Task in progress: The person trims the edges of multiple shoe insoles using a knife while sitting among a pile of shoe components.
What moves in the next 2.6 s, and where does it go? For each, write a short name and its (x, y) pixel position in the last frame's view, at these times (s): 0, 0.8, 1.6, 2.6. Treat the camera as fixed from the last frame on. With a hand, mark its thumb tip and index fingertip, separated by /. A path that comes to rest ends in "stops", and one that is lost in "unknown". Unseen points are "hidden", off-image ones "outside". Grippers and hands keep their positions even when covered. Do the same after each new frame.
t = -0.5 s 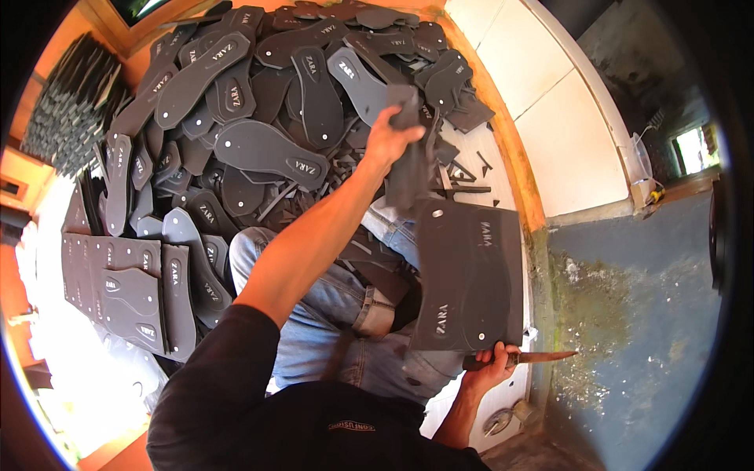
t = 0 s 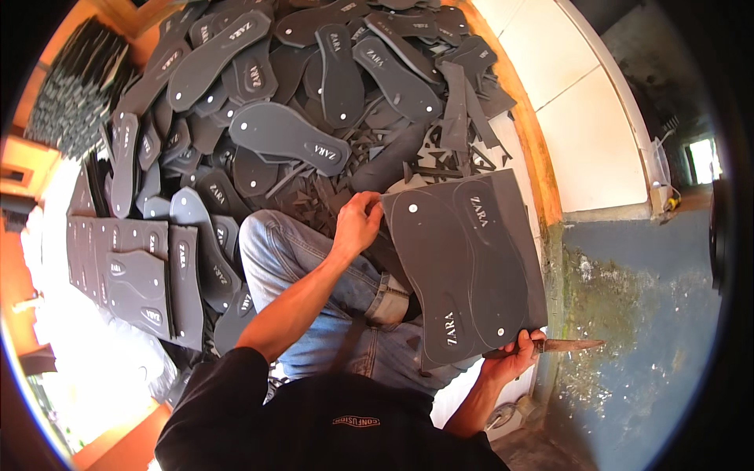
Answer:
dark sheet with two ZARA insole outlines: (463, 268) (417, 255) (385, 257) (388, 259)
knife: (554, 346) (524, 324) (449, 335) (426, 351)
left hand: (381, 203)/(377, 196) (293, 216)/(309, 207) (365, 294)/(369, 291) (371, 289)/(380, 297)
right hand: (526, 333)/(533, 340) (483, 312)/(492, 317) (426, 351)/(429, 345) (421, 368)/(420, 363)

